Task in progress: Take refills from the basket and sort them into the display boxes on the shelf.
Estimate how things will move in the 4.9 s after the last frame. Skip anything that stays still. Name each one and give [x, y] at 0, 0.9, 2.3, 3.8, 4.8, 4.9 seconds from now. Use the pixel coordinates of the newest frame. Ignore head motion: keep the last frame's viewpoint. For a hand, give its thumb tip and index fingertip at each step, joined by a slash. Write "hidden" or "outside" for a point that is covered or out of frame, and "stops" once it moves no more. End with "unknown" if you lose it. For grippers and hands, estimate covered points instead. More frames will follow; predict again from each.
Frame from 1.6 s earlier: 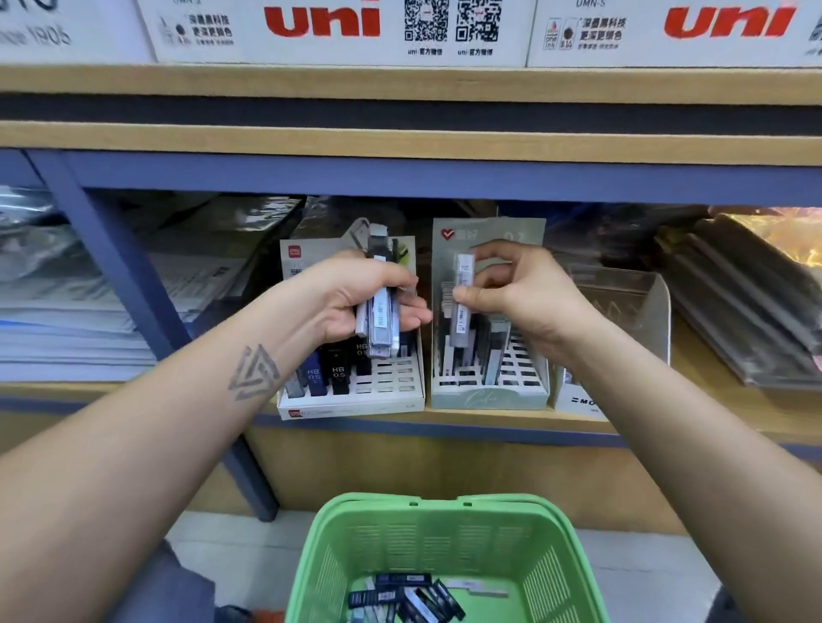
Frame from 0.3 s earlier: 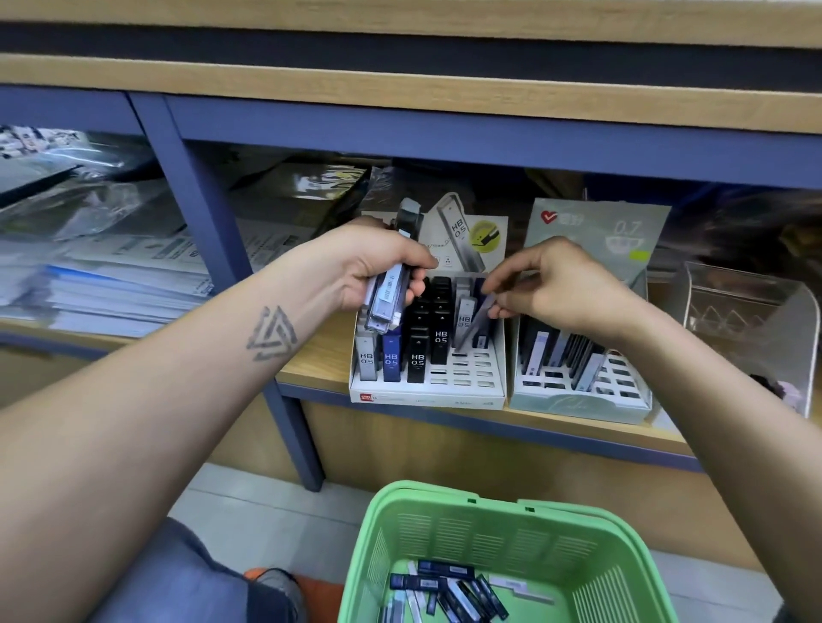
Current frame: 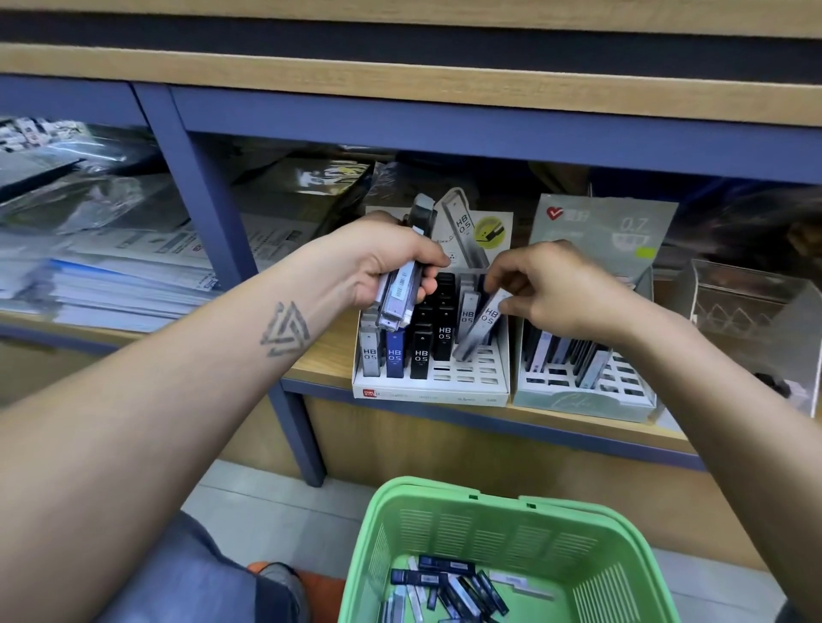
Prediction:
bunch of lead refill cases: [403, 276] [407, 284] [424, 270] [559, 275] [564, 281] [565, 281]
grey HB refill case: [482, 324] [469, 326] [467, 339] hidden hidden hidden
blue-capped long refill case: hidden hidden [463, 265] [686, 313] [674, 309] [668, 305]
left hand: [444, 265]/[437, 266] [446, 275]/[439, 275] [473, 209]/[452, 249] [602, 289]/[588, 269] [594, 300]/[580, 281] [593, 299]/[580, 280]
right hand: [495, 307]/[487, 296] [477, 305]/[469, 301] [464, 299]/[468, 286] [687, 270]/[683, 259] [676, 275]/[669, 263] [673, 274]/[664, 260]

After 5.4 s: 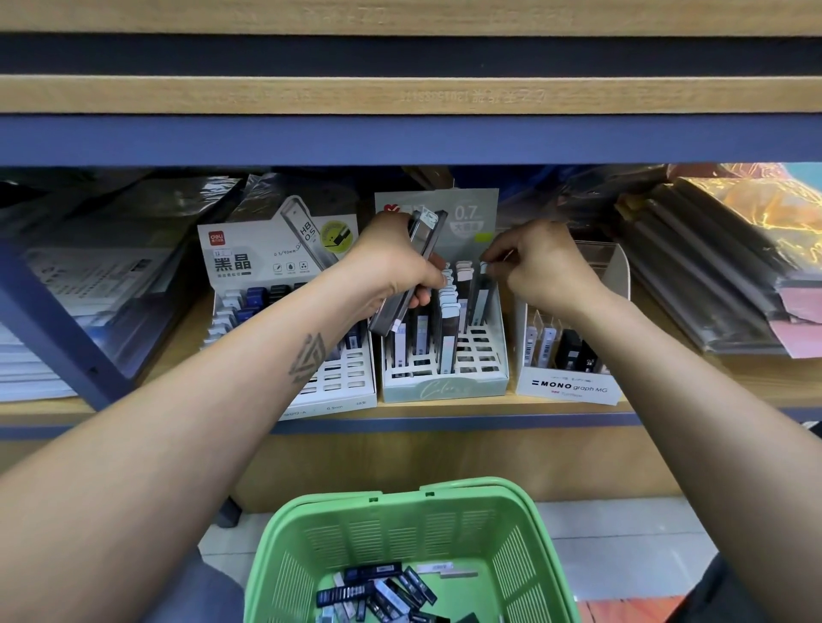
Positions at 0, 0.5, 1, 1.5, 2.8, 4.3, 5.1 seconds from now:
bunch of lead refill cases: [408, 274] [404, 269] [378, 294] [361, 283] [400, 280] [388, 273] [397, 267]
pink-capped long refill case: hidden hidden [397, 300] [416, 287] [469, 296] [464, 315] [464, 315]
blue-capped long refill case: hidden hidden hidden hidden hidden [446, 264] [490, 298]
left hand: [436, 288]/[427, 272] [451, 277]/[436, 262] [431, 254]/[424, 277] [425, 265]/[415, 268] [433, 282]/[428, 271] [449, 236]/[436, 258] [444, 250]/[441, 253]
right hand: [493, 262]/[481, 258] [484, 249]/[467, 228] [427, 245]/[416, 225] [445, 233]/[440, 217] [469, 266]/[468, 251] [476, 216]/[482, 216] [492, 250]/[494, 244]

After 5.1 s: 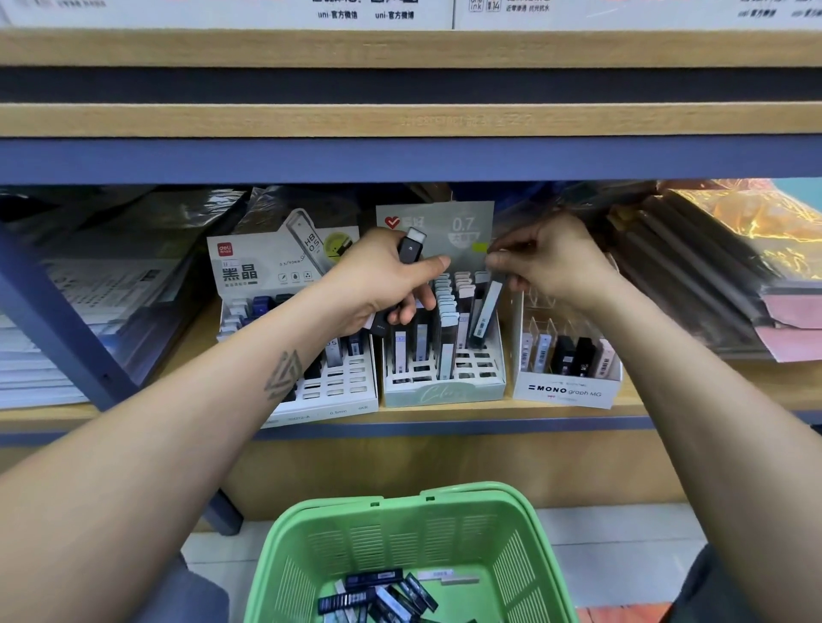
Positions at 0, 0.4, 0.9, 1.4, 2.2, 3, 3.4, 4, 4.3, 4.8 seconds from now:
bunch of lead refill cases: [398, 276] [401, 274] [402, 277] [377, 284] [347, 267] [372, 250] [446, 253] [505, 296] [507, 293] [460, 268]
small white refill case: hidden hidden hidden hidden [394, 251] [442, 272] [523, 286] [550, 307] [552, 307] [532, 348]
left hand: [443, 260]/[440, 262] [443, 258]/[434, 265] [442, 262]/[437, 268] [405, 220]/[396, 248] [366, 206]/[369, 224] [411, 271]/[412, 261] [489, 278]/[482, 272] [531, 339]/[538, 332] [532, 327]/[529, 315] [483, 297]/[483, 290]
right hand: [488, 259]/[490, 254] [496, 265]/[497, 255] [485, 282]/[485, 282] [463, 249]/[453, 242] [418, 275]/[414, 285] [457, 296]/[454, 276] [547, 280]/[548, 268] [580, 307]/[572, 278] [582, 294]/[582, 284] [543, 333]/[540, 330]

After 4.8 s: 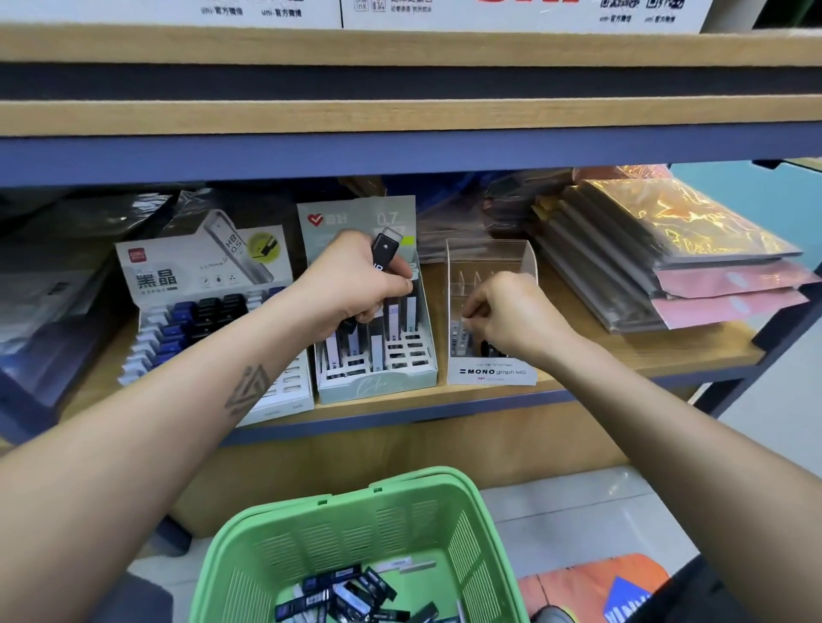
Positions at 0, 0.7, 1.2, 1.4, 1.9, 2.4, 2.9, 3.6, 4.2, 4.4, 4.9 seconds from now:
bunch of lead refill cases: [380, 261] [393, 290] hidden hidden hidden hidden hidden hidden hidden hidden hidden
black HB refill case: hidden hidden [393, 308] [386, 296] [399, 269] [436, 289] [271, 313] [226, 359] [225, 368] stops
grey HB refill case: hidden hidden [369, 290] [338, 285] [300, 263] [341, 249] [212, 274] [187, 325] [200, 288] [218, 268] [250, 267]
left hand: [405, 287]/[404, 281] [401, 306]/[424, 288] [388, 303]/[415, 303] [361, 294]/[378, 287] [315, 245]/[323, 253] [357, 235]/[361, 247] [226, 272]/[235, 276] [182, 325]/[197, 315] [191, 284]/[201, 272] [195, 278]/[216, 252] [211, 304]/[209, 295]
right hand: [467, 319]/[464, 316] [469, 301]/[455, 303] [406, 268]/[405, 255] [402, 259]/[406, 249] [425, 236]/[421, 228] [454, 252]/[451, 246] [289, 286]/[282, 277] [233, 331]/[225, 324] [235, 299]/[228, 297] [239, 278]/[223, 295] [268, 261]/[264, 247]

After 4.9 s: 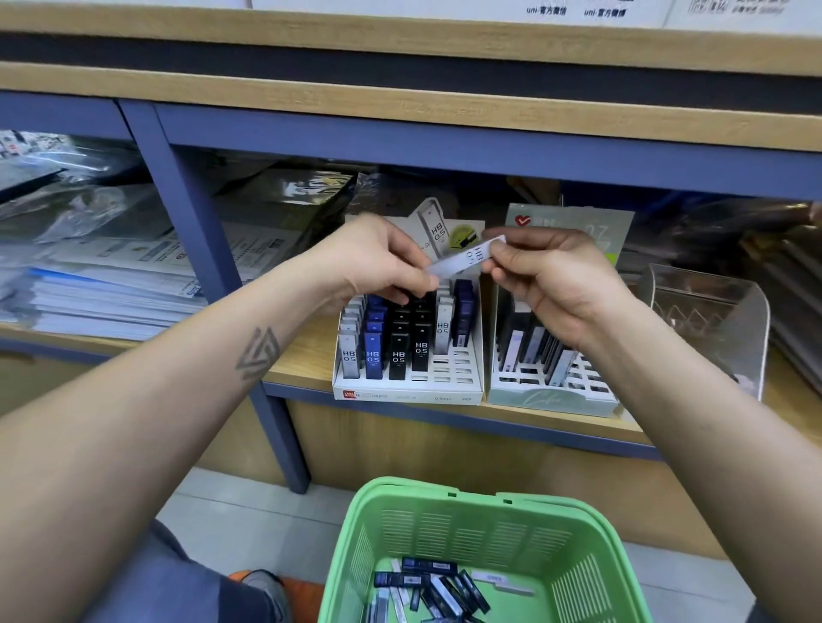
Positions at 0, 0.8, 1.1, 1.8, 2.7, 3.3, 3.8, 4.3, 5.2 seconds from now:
grey HB refill case: [465, 258] [445, 334] [443, 333] [446, 342] stops
bunch of dark refill cases: hidden hidden hidden hidden outside outside outside outside [476, 565]
purple-capped long refill case: hidden hidden hidden hidden hidden hidden hidden outside [512, 611]
left hand: [432, 287]/[430, 278] [418, 311]/[436, 305] [417, 310]/[434, 305] [466, 529]/[474, 528] outside outside outside outside [500, 589]/[492, 585]
right hand: [492, 257]/[488, 242] [456, 317]/[452, 315] [458, 311]/[441, 308] [517, 563]/[499, 570] outside outside outside outside [508, 584]/[500, 549]

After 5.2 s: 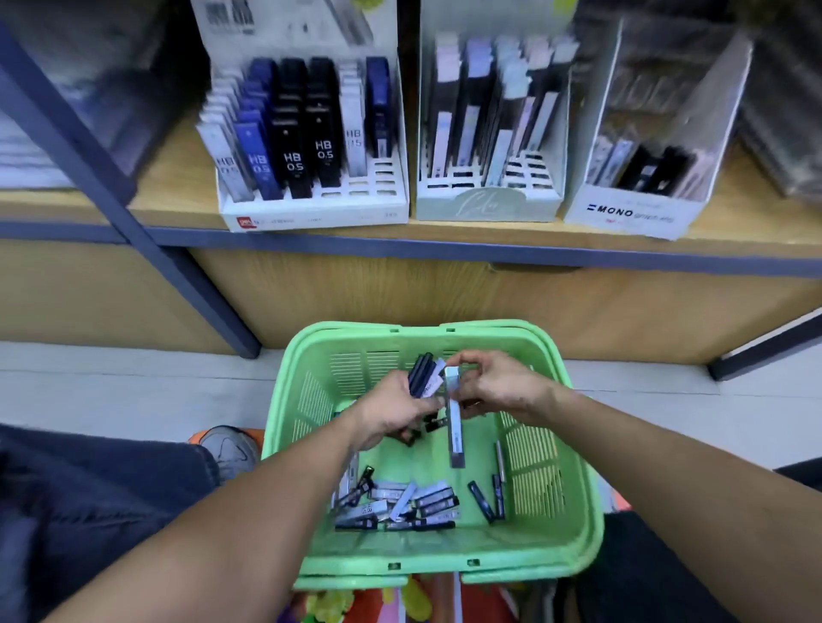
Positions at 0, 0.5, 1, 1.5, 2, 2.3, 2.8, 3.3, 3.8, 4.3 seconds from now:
bunch of dark refill cases: [421, 385] [468, 216] outside outside outside outside outside outside outside outside
purple-capped long refill case: [455, 416] [527, 266] [552, 101] [572, 85] [507, 53] [482, 79] [477, 99] [476, 99] [476, 123] [476, 123]
small pink refill case: hidden hidden hidden hidden hidden hidden hidden hidden [482, 11] [518, 16]
left hand: [444, 401]/[437, 399] [498, 257]/[466, 251] [509, 26]/[489, 32] outside/[475, 3] [471, 2]/[446, 9] [461, 3]/[445, 9] [462, 4]/[443, 11] [468, 12]/[449, 10] [503, 6]/[492, 29] outside/[502, 28]
right hand: [451, 395]/[444, 369] [523, 212]/[524, 207] [575, 32]/[577, 10] [597, 18]/outside outside [486, 23]/[485, 9] [485, 49]/[479, 48] [496, 45]/[479, 56] outside [560, 8]/outside

